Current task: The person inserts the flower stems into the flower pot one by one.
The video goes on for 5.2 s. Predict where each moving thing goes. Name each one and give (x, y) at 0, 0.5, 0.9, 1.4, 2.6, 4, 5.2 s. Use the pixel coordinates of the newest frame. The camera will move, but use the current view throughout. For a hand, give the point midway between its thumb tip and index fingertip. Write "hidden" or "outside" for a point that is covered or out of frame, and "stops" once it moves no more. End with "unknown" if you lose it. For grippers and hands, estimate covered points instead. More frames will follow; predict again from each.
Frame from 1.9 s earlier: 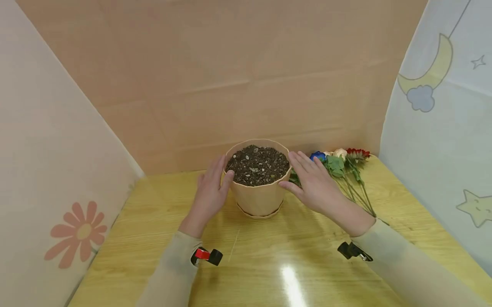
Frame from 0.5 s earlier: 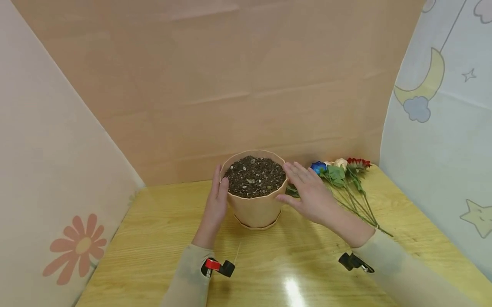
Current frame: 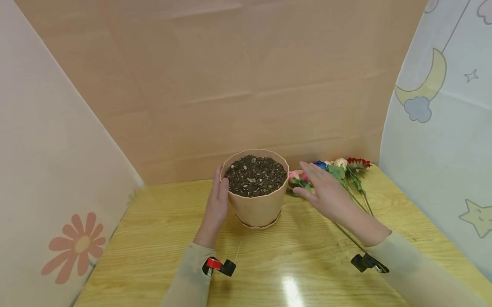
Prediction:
light pink rose: (304, 185) (304, 185) (304, 185) (304, 185) (310, 192) (309, 169) (305, 118)
right hand: (303, 177) (316, 185) (318, 192) (323, 200) (326, 210) (325, 190) (308, 143)

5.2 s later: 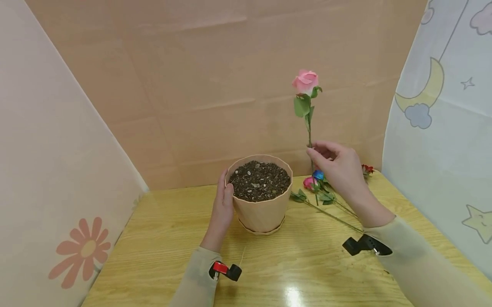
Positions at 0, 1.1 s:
light pink rose: (309, 124) (263, 115)
right hand: (312, 148) (261, 130)

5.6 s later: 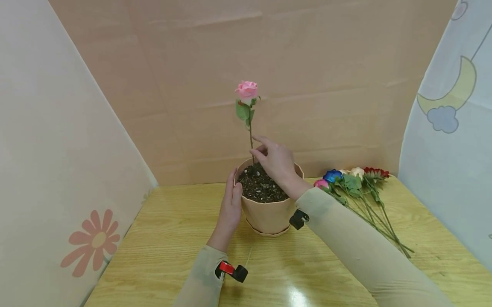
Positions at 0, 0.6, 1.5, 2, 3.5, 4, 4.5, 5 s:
right hand: (254, 143) (256, 142) (300, 150) (323, 167) (328, 209) (328, 212) (332, 212) (333, 215)

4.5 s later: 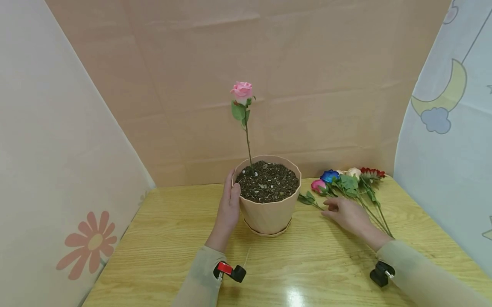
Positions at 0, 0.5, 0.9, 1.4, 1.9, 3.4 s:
white rose: (317, 206) (317, 206) (318, 206) (318, 207) (323, 195) (315, 112)
right hand: (329, 211) (329, 214) (329, 215) (328, 216) (332, 203) (317, 130)

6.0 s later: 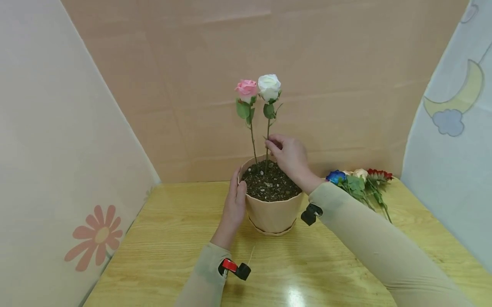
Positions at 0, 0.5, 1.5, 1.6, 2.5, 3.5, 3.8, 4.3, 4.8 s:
right hand: (270, 141) (268, 142) (266, 144) (266, 145) (265, 146) (290, 138) (311, 148) (344, 170) (357, 189)

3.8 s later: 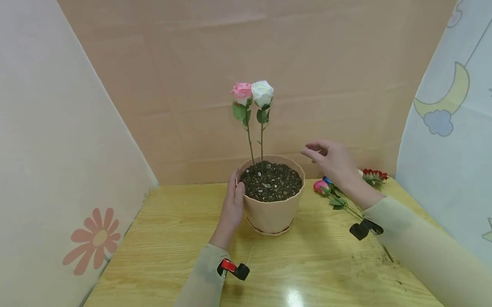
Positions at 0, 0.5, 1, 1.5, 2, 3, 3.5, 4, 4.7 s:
blue rose: (338, 193) (338, 193) (338, 193) (338, 193) (338, 193) (338, 193) (347, 195) (350, 193) (343, 175)
right hand: (308, 148) (340, 169) (353, 187) (359, 201) (366, 207) (366, 216) (365, 216) (366, 212) (354, 195)

